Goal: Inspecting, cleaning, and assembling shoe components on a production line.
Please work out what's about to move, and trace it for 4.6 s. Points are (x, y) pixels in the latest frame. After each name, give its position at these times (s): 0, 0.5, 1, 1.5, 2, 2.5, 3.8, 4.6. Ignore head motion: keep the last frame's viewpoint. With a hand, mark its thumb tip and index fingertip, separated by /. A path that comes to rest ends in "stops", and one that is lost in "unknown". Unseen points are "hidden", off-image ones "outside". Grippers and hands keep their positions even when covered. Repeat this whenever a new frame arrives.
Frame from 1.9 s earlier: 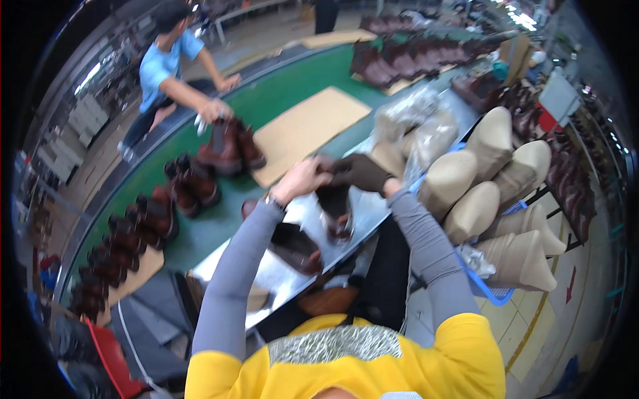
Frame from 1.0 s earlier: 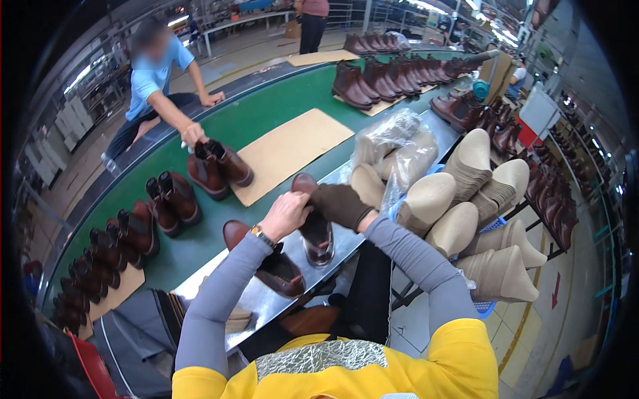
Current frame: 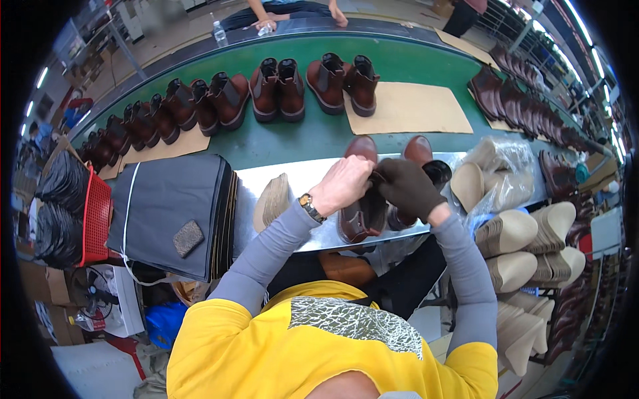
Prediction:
brown leather ankle boot: (419, 170) (419, 170) (419, 170) (419, 170) (419, 170) (419, 170) (418, 85) (351, 87)
brown leather ankle boot: (361, 198) (363, 198) (366, 208) (366, 202) (366, 202) (366, 202) (392, 90) (312, 84)
left hand: (366, 179)/(368, 169) (366, 181)/(364, 173) (396, 175)/(397, 159) (438, 167)/(436, 162) (442, 170)/(441, 168) (393, 151)/(384, 132) (353, 214)/(350, 196) (177, 398)/(557, 250)
right hand: (381, 180)/(377, 170) (375, 181)/(380, 178) (416, 164)/(417, 149) (443, 170)/(446, 168) (448, 175)/(446, 166) (397, 226)/(414, 193) (419, 106)/(426, 88) (403, 172)/(409, 165)

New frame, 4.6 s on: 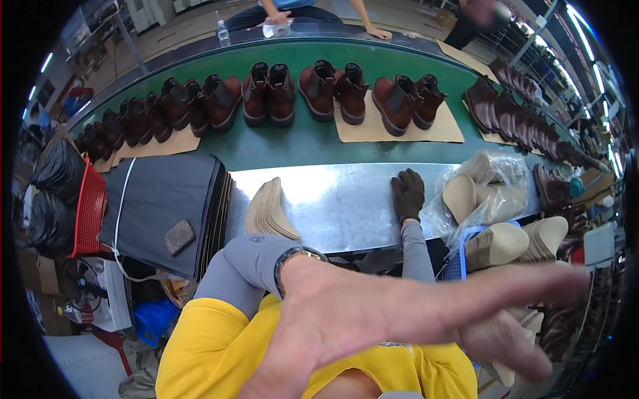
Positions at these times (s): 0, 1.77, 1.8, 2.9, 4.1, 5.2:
left hand: (165, 388)/(538, 260) (361, 249)/(366, 240) (361, 249)/(366, 239) (363, 252)/(368, 239) (356, 242)/(363, 233) (348, 273)/(356, 244)
right hand: (393, 181)/(400, 174) (399, 152)/(406, 159) (399, 152)/(406, 159) (401, 152)/(406, 157) (387, 144)/(397, 144) (388, 158)/(395, 163)

